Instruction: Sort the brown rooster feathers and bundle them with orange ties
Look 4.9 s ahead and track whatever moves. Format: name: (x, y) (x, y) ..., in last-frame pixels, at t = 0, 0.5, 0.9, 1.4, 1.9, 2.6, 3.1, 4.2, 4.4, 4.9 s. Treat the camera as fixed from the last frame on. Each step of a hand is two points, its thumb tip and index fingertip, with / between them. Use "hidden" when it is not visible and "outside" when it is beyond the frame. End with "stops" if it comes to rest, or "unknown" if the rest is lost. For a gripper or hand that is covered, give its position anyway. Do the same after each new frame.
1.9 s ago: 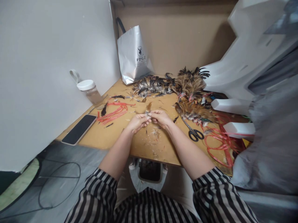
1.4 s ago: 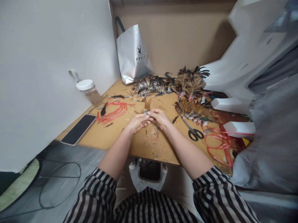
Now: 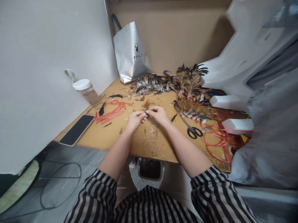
small bunch of brown rooster feathers: (146, 107) (136, 103) (138, 105) (143, 107) (144, 107) (144, 107) (145, 108) (145, 107) (146, 107) (140, 104)
left hand: (146, 114)/(146, 115) (141, 110)/(141, 110) (143, 112)/(143, 111) (145, 114)/(146, 113) (146, 113)/(146, 114) (146, 113)/(146, 114) (147, 113)/(146, 114) (147, 114)/(147, 114) (147, 115)/(148, 115) (143, 111)/(144, 112)
right hand: (147, 112)/(148, 114) (149, 119)/(150, 121) (149, 111)/(150, 112) (146, 112)/(146, 112) (146, 111)/(147, 114) (146, 113)/(146, 114) (146, 115)/(147, 116) (146, 112)/(149, 113) (147, 112)/(149, 113) (151, 110)/(152, 111)

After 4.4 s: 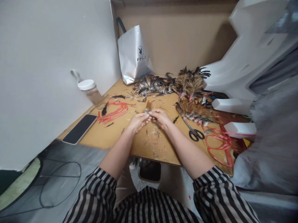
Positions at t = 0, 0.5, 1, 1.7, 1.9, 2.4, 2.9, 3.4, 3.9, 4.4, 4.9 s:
small bunch of brown rooster feathers: (149, 108) (143, 105) (140, 105) (142, 106) (142, 106) (145, 107) stops
left hand: (149, 116)/(150, 116) (146, 112)/(146, 113) (144, 112)/(144, 111) (145, 113)/(145, 112) (145, 113)/(145, 112) (147, 115)/(148, 114) (147, 113)/(147, 113) (148, 113)/(148, 114) (148, 113)/(148, 114) (148, 113)/(149, 114) (146, 113)/(147, 112)
right hand: (149, 113)/(151, 114) (154, 111)/(154, 112) (155, 117)/(155, 118) (153, 114)/(155, 115) (153, 112)/(156, 113) (150, 113)/(152, 114) stops

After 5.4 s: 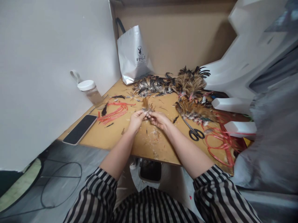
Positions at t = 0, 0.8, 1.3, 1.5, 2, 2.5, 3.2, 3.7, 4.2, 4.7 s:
left hand: (148, 113)/(148, 113) (150, 115)/(150, 116) (152, 117)/(151, 119) (150, 115)/(150, 117) (148, 115)/(149, 115) (149, 115)/(150, 116) (150, 116)/(150, 117) (151, 116)/(152, 117) (151, 116)/(151, 117) (149, 115)/(150, 116)

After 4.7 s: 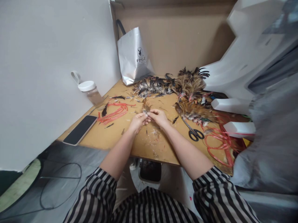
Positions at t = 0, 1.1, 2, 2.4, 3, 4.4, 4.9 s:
small bunch of brown rooster feathers: (146, 109) (148, 109) (148, 109) (148, 108) (147, 109) (138, 107) (140, 108)
left hand: (148, 115)/(149, 116) (151, 116)/(152, 117) (151, 116)/(152, 117) (151, 117)/(152, 118) (149, 114)/(149, 114) (142, 112)/(144, 112) (143, 113)/(145, 112)
right hand: (147, 113)/(148, 114) (148, 113)/(151, 116) (148, 112)/(150, 117) (148, 111)/(151, 116) (158, 106)/(156, 108) (154, 112)/(153, 114) (151, 111)/(149, 112)

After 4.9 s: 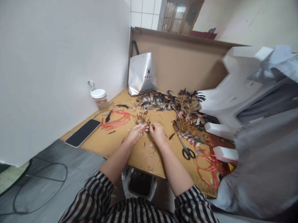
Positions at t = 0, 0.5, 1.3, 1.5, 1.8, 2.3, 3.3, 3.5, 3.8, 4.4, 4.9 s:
small bunch of brown rooster feathers: (142, 121) (141, 122) (138, 120) (136, 120) (133, 121) (135, 120) (148, 124) (147, 124) (148, 124) (143, 121) (146, 123)
left hand: (144, 126)/(146, 125) (144, 127)/(145, 126) (143, 124)/(143, 124) (141, 124)/(141, 123) (139, 123)/(139, 122) (140, 123)/(140, 122) (149, 131)/(151, 132) (149, 132)/(151, 132) (150, 132)/(150, 133) (146, 128)/(147, 128) (148, 130)/(149, 132)
right hand: (152, 126)/(150, 126) (152, 126)/(151, 127) (146, 128)/(146, 129) (143, 130)/(144, 130) (144, 133)/(144, 133) (143, 136)/(144, 137) (151, 125)/(151, 127) (151, 126)/(151, 127) (151, 125)/(152, 127) (153, 124)/(153, 126) (149, 126)/(150, 128)

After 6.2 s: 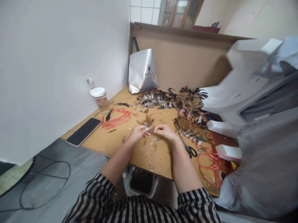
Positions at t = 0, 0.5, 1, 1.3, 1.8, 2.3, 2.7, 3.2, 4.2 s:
small bunch of brown rooster feathers: (148, 123) (146, 121) (144, 120) (146, 121) (147, 122) (148, 122) (148, 122) (142, 119) (141, 118)
left hand: (150, 129)/(150, 130) (147, 127)/(147, 129) (146, 125)/(147, 127) (148, 127)/(148, 129) (149, 129)/(149, 130) (150, 129)/(151, 131) (150, 130)/(151, 133) (146, 125)/(147, 126) (145, 125)/(146, 125)
right hand: (154, 132)/(154, 132) (156, 125)/(156, 127) (147, 127)/(148, 126) (149, 126)/(150, 127) (149, 126)/(150, 127) (149, 126)/(150, 129) (149, 126)/(151, 130) (157, 130)/(157, 131) (153, 127)/(154, 127)

